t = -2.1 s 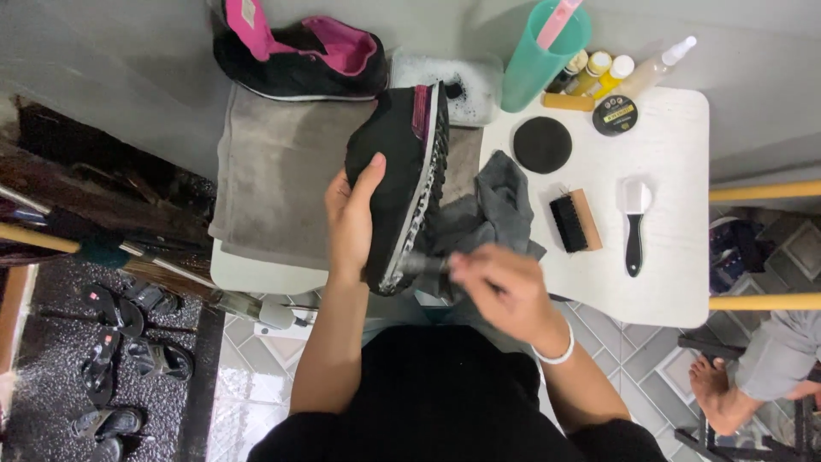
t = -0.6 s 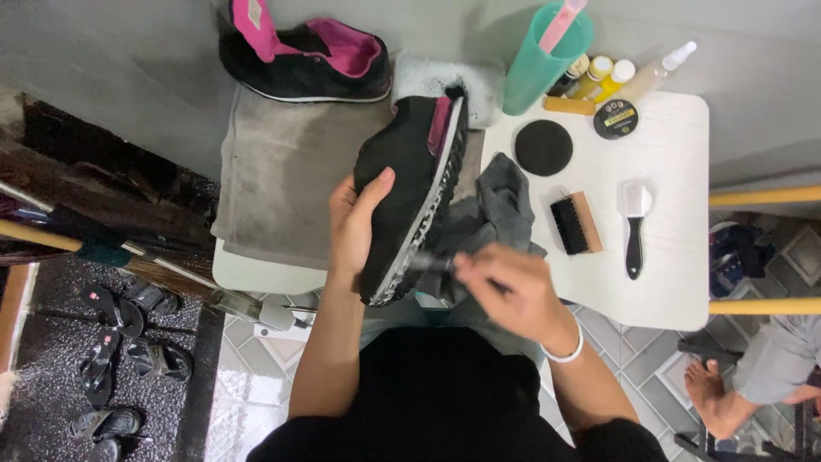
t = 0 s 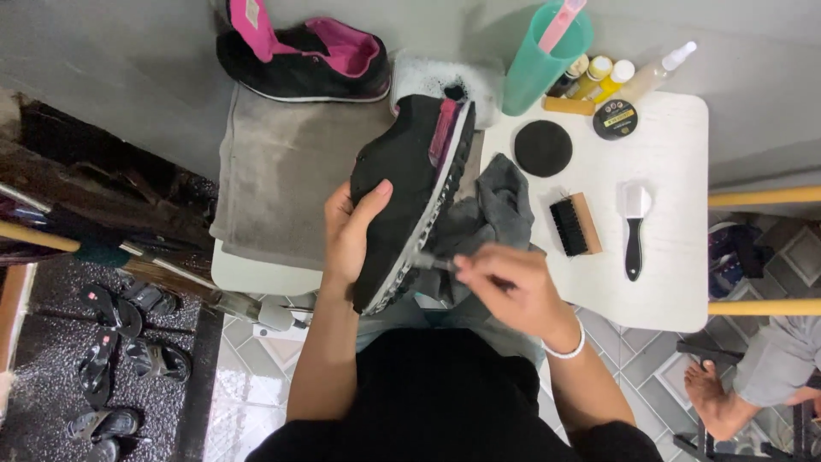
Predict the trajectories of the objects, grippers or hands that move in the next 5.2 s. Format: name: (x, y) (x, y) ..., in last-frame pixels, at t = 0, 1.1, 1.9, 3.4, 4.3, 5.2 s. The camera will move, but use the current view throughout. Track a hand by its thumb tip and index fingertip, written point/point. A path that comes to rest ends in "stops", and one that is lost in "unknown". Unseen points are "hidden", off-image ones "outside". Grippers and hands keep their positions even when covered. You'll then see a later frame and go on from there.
black and pink sneaker: (408, 201) (413, 222) (418, 237) (430, 230) (433, 217) (430, 220)
clear toothbrush: (457, 267) (487, 250) (490, 255) (488, 260) (518, 261) (515, 246)
left hand: (394, 176)/(399, 185) (399, 225)/(393, 256) (397, 211)/(405, 230) (405, 194)/(405, 198) (415, 216)/(415, 235) (412, 209)/(412, 227)
right hand: (463, 259)/(465, 277) (495, 249)/(494, 265) (495, 256)/(492, 259) (497, 249)/(492, 267) (526, 252)/(527, 275) (524, 252)/(523, 264)

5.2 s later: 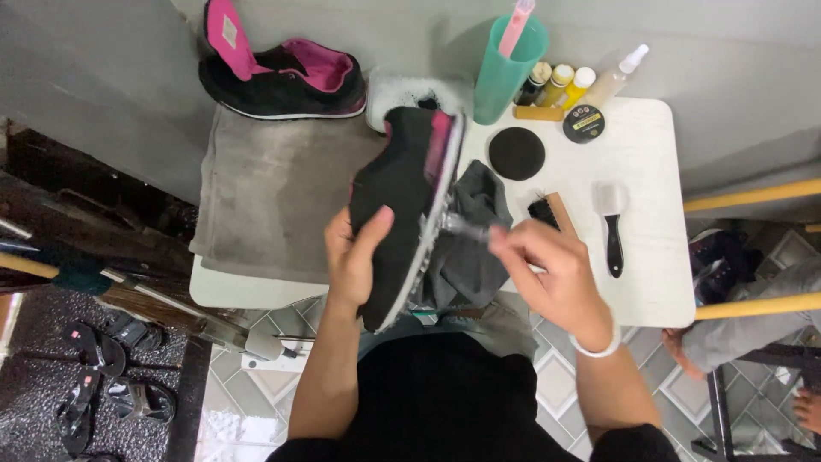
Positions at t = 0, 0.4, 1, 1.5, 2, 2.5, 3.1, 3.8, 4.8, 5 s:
black and pink sneaker: (403, 214) (405, 218) (404, 218) (408, 225) (405, 230) (399, 225) (404, 223) (406, 218) (390, 184) (382, 183)
clear toothbrush: (489, 236) (456, 258) (470, 237) (477, 235) (476, 233) (477, 240) (486, 233) (473, 271) (461, 279) (458, 274)
left hand: (384, 204)/(386, 222) (374, 188)/(371, 184) (369, 191)/(361, 193) (379, 188)/(373, 184) (381, 188)/(372, 189) (389, 224)/(382, 257) (396, 228)/(385, 262) (394, 217)/(390, 250) (377, 156)/(390, 176) (369, 156)/(383, 182)
right hand: (498, 241)/(497, 253) (464, 252)/(463, 270) (466, 248)/(463, 265) (469, 244)/(468, 264) (469, 238)/(471, 263) (492, 242)/(491, 262) (500, 248)/(498, 268) (493, 265)/(490, 281) (472, 289)/(472, 302) (466, 288)/(468, 302)

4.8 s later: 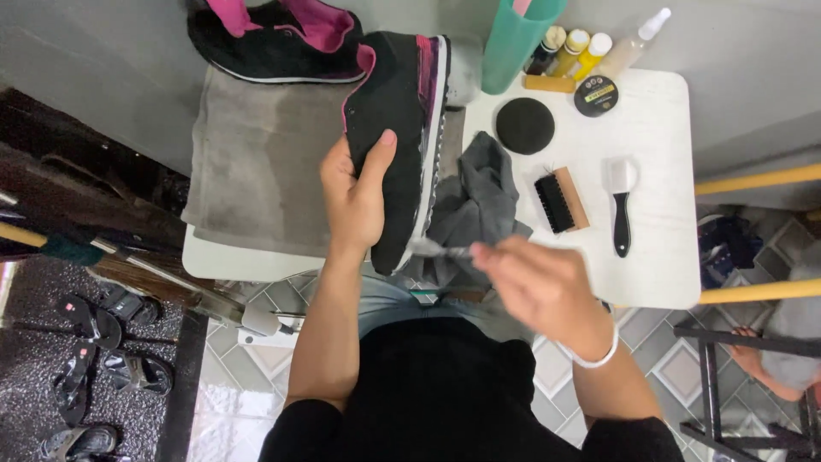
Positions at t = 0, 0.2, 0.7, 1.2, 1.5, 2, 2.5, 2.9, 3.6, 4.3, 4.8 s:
black and pink sneaker: (398, 150) (390, 149) (402, 156) (419, 164) (425, 170) (422, 176) (417, 188) (414, 197) (411, 194) (415, 208) (413, 196)
clear toothbrush: (468, 254) (465, 249) (453, 253) (441, 260) (442, 260) (452, 240) (465, 233) (478, 210) (491, 217) (489, 211) (487, 206)
left hand: (385, 119)/(399, 141) (376, 118)/(391, 148) (389, 119)/(400, 131) (398, 122)/(407, 121) (407, 126)/(418, 139) (405, 123)/(401, 129) (395, 141)/(381, 147) (404, 144)/(383, 154) (400, 196)/(406, 212) (376, 170)/(395, 167) (372, 157)/(398, 157)
right hand: (480, 264)/(479, 277) (474, 263)/(475, 277) (463, 266)/(463, 278) (457, 258)/(454, 268) (458, 256)/(467, 275) (465, 236)/(470, 257) (471, 222)/(476, 247) (480, 211)/(484, 232) (510, 216)/(503, 236) (494, 202)/(497, 227) (494, 203)/(491, 223)

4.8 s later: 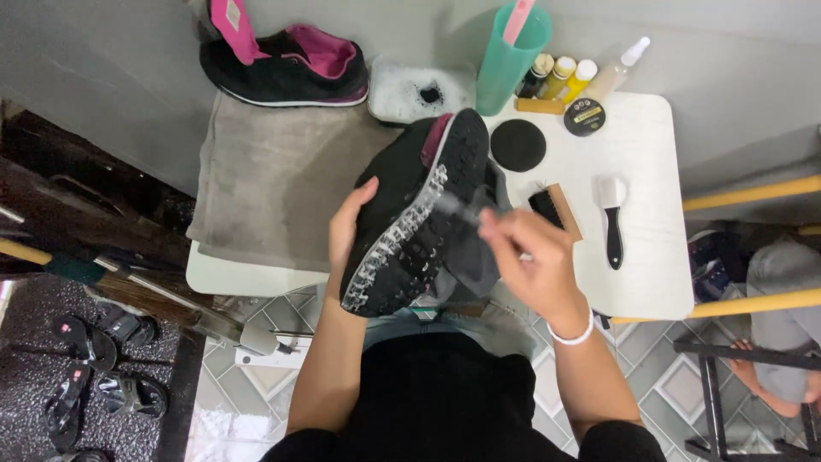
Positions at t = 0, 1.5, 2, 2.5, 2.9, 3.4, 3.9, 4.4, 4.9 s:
black and pink sneaker: (410, 212) (413, 197) (407, 203) (406, 206) (402, 200) (394, 184) (386, 178) (396, 184) (411, 193)
clear toothbrush: (481, 219) (474, 219) (485, 207) (504, 205) (489, 214) (462, 279) (454, 286) (442, 281) (440, 286)
left hand: (371, 174)/(395, 175) (384, 156)/(407, 159) (389, 159)/(376, 163) (390, 202)/(402, 208) (389, 192)/(400, 203) (383, 178)/(396, 200) (373, 148)/(392, 160) (383, 145)/(396, 147) (401, 151)/(402, 145)
right hand: (487, 216)/(485, 235) (469, 234)/(470, 253) (475, 214)/(481, 240) (508, 215)/(510, 236) (491, 229)/(491, 251) (483, 276)/(482, 293) (465, 290)/(468, 304) (447, 284)/(451, 300) (454, 276)/(447, 285)

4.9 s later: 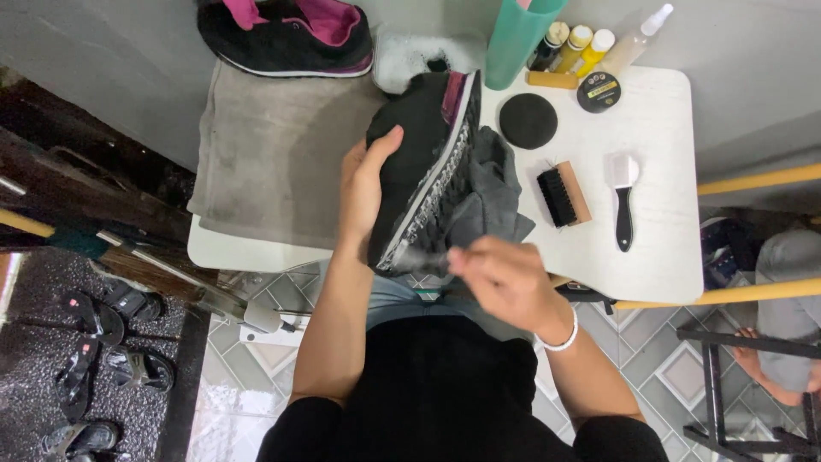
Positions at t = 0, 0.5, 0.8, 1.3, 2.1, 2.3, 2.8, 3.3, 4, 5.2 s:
black and pink sneaker: (419, 169) (429, 181) (426, 182) (425, 191) (409, 210) (399, 208) (343, 180) (342, 176) (324, 182) (378, 193)
clear toothbrush: (448, 262) (448, 264) (469, 233) (486, 212) (497, 214) (485, 214) (463, 129) (468, 122) (474, 130) (474, 130)
left hand: (410, 124)/(411, 120) (413, 127)/(425, 140) (419, 130)/(421, 141) (408, 137)/(413, 146) (396, 163)/(397, 175) (383, 160)/(384, 171) (318, 148)/(325, 162) (319, 155)/(328, 170) (291, 163)/(300, 172) (359, 180)/(364, 203)
right hand: (462, 256)/(454, 265) (464, 255)/(470, 275) (470, 242)/(471, 258) (485, 219)/(481, 230) (504, 200)/(503, 221) (495, 201)/(493, 221) (476, 135)/(471, 130) (473, 142)/(480, 135) (381, 269)/(390, 262) (557, 220)/(554, 212)

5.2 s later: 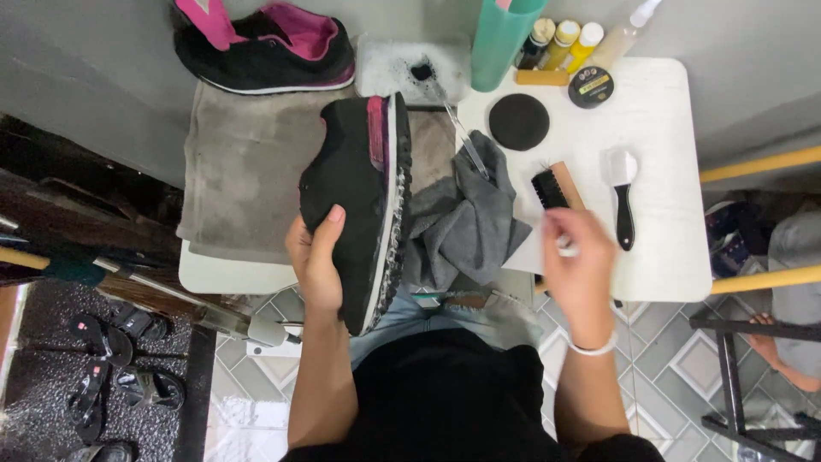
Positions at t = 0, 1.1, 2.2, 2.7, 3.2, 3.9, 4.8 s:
black and pink sneaker: (359, 209) (345, 215) (346, 203) (358, 185) (336, 190) (337, 193) (288, 166)
clear toothbrush: (462, 132) (460, 101) (428, 201) (475, 97) (442, 130) (443, 94) (432, 118)
left hand: (338, 197)/(345, 220) (299, 185)/(327, 184) (341, 216)/(348, 233) (354, 184)/(359, 199) (325, 179)/(331, 187) (330, 189)/(336, 196) (302, 208)/(304, 202)
right hand: (552, 219)/(548, 212) (475, 112)/(463, 105) (459, 201)/(430, 199) (487, 111)/(480, 100) (449, 133)/(445, 127) (453, 107)/(451, 96) (440, 129)/(434, 123)

